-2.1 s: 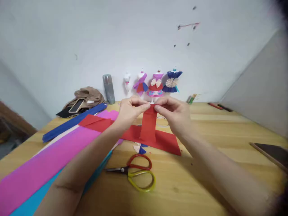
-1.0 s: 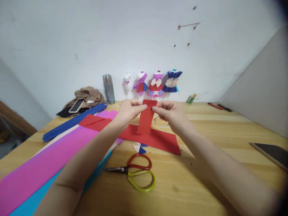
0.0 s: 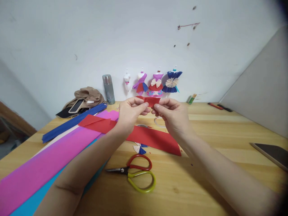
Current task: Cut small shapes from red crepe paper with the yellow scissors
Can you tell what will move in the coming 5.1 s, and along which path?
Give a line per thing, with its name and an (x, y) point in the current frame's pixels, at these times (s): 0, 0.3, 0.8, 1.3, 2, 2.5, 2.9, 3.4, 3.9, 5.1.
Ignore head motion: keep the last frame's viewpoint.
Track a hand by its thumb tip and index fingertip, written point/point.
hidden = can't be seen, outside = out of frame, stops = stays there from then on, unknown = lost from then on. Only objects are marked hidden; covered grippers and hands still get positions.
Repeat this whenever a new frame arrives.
small red crepe paper piece: (152, 102) (151, 103) (152, 99) (149, 105) (147, 95) (157, 97) (154, 101) (150, 103) (151, 98) (153, 96)
left hand: (151, 103)/(144, 103) (150, 104)/(143, 104) (150, 103)/(141, 95) (154, 108)/(150, 108) (153, 106)/(151, 105) (154, 109)/(152, 110) (154, 107)/(149, 111) (151, 106)/(147, 112) (152, 105)/(146, 111) (152, 104)/(150, 109)
right hand: (152, 104)/(158, 105) (152, 105)/(157, 106) (153, 104)/(160, 102) (152, 106)/(158, 104) (151, 107)/(152, 107) (152, 107)/(158, 110) (149, 107)/(157, 111) (146, 112)/(151, 114) (153, 104)/(158, 106) (154, 106)/(156, 104)

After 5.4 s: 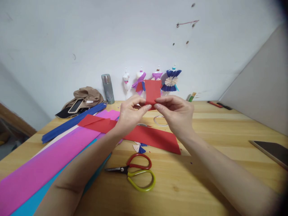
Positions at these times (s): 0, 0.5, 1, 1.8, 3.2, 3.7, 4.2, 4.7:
small red crepe paper piece: (153, 94) (151, 95) (150, 97) (150, 101) (150, 102) (149, 103) (150, 107) (150, 107)
left hand: (153, 105)/(150, 107) (149, 104)/(150, 105) (149, 104)/(151, 104) (152, 108)/(155, 96) (151, 108)/(153, 106) (154, 112)/(154, 105) (150, 108)/(151, 110) (149, 107)/(151, 107)
right hand: (154, 104)/(157, 102) (154, 104)/(156, 104) (152, 104)/(155, 105) (152, 104)/(155, 107) (151, 106)/(154, 107) (152, 106)/(155, 105) (151, 107)/(150, 108) (151, 107)/(151, 107)

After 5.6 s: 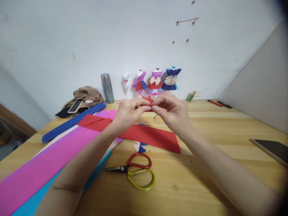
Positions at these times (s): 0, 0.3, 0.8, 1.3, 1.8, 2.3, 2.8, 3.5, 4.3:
small red crepe paper piece: (149, 103) (150, 108) (148, 107) (148, 108) (148, 107) (145, 119) (145, 121) (145, 115) (147, 113)
left hand: (149, 106)/(153, 107) (151, 107)/(153, 108) (149, 109)/(151, 109) (147, 108)/(150, 109) (152, 110)/(153, 106) (151, 110)/(147, 115) (150, 118)/(144, 120) (150, 110)/(138, 117) (148, 110)/(142, 112)
right hand: (151, 105)/(155, 109) (151, 105)/(154, 110) (151, 106)/(154, 110) (151, 107)/(152, 110) (150, 106)/(154, 106) (146, 110)/(151, 111) (146, 114)/(151, 111) (146, 111)/(153, 116) (147, 110)/(152, 114)

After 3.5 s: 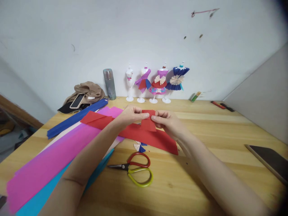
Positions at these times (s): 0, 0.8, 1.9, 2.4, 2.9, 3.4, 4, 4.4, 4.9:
left hand: (153, 116)/(141, 121) (152, 114)/(145, 115) (148, 114)/(149, 107) (149, 114)/(151, 109) (149, 114)/(151, 110) (155, 113)/(154, 109) (150, 117)/(155, 119) (155, 116)/(158, 120) (154, 120)/(154, 123)
right hand: (149, 117)/(156, 121) (150, 114)/(155, 118) (150, 120)/(150, 117) (152, 118)/(150, 116) (154, 117)/(150, 118) (157, 113)/(156, 116) (156, 115)/(156, 119) stops

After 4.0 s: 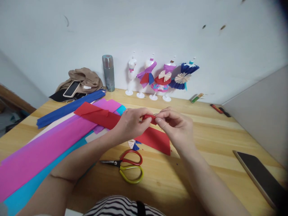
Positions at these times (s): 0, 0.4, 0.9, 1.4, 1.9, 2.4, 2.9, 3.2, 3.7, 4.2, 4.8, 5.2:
small red crepe paper piece: (150, 119) (150, 119) (150, 120) (150, 120) (150, 120) (150, 120) (152, 124) (151, 125) (149, 127) (150, 128) (155, 119) (152, 118)
left hand: (149, 118)/(153, 120) (155, 119)/(157, 122) (153, 122)/(152, 125) (152, 121)/(155, 125) (153, 122)/(154, 126) (153, 123)/(151, 129) (151, 119)/(147, 125) (152, 119)/(148, 125) (150, 122)/(144, 127) (150, 123)/(145, 130) (158, 111)/(150, 129) (152, 116)/(151, 122)
right hand: (156, 118)/(155, 122) (155, 118)/(156, 122) (156, 118)/(155, 121) (155, 119)/(155, 122) (154, 120)/(154, 122) (153, 119)/(155, 123) (151, 120)/(154, 120) (150, 119)/(154, 121) (147, 122)/(153, 123) (148, 126)/(156, 126) (161, 118)/(159, 124) (156, 125)/(153, 121)

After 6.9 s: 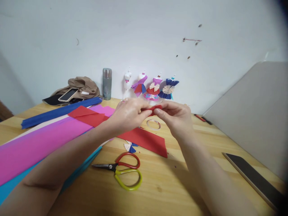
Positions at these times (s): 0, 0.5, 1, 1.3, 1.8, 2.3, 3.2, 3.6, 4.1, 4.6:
small red crepe paper piece: (154, 110) (153, 111) (154, 110) (156, 110) (154, 115) (149, 120) (139, 119) (122, 127) (126, 140) (137, 159)
scissors with yellow and red handles: (120, 169) (120, 169) (120, 169) (120, 169) (120, 169) (120, 169) (120, 169) (121, 170) (160, 164) hidden
right hand: (151, 109)/(153, 111) (153, 107)/(157, 107) (154, 109)/(153, 110) (154, 112)/(153, 108) (156, 107)/(156, 114) (151, 110)/(150, 115) (146, 118)/(148, 123) (130, 172)/(121, 170) (162, 176)/(153, 156) unknown

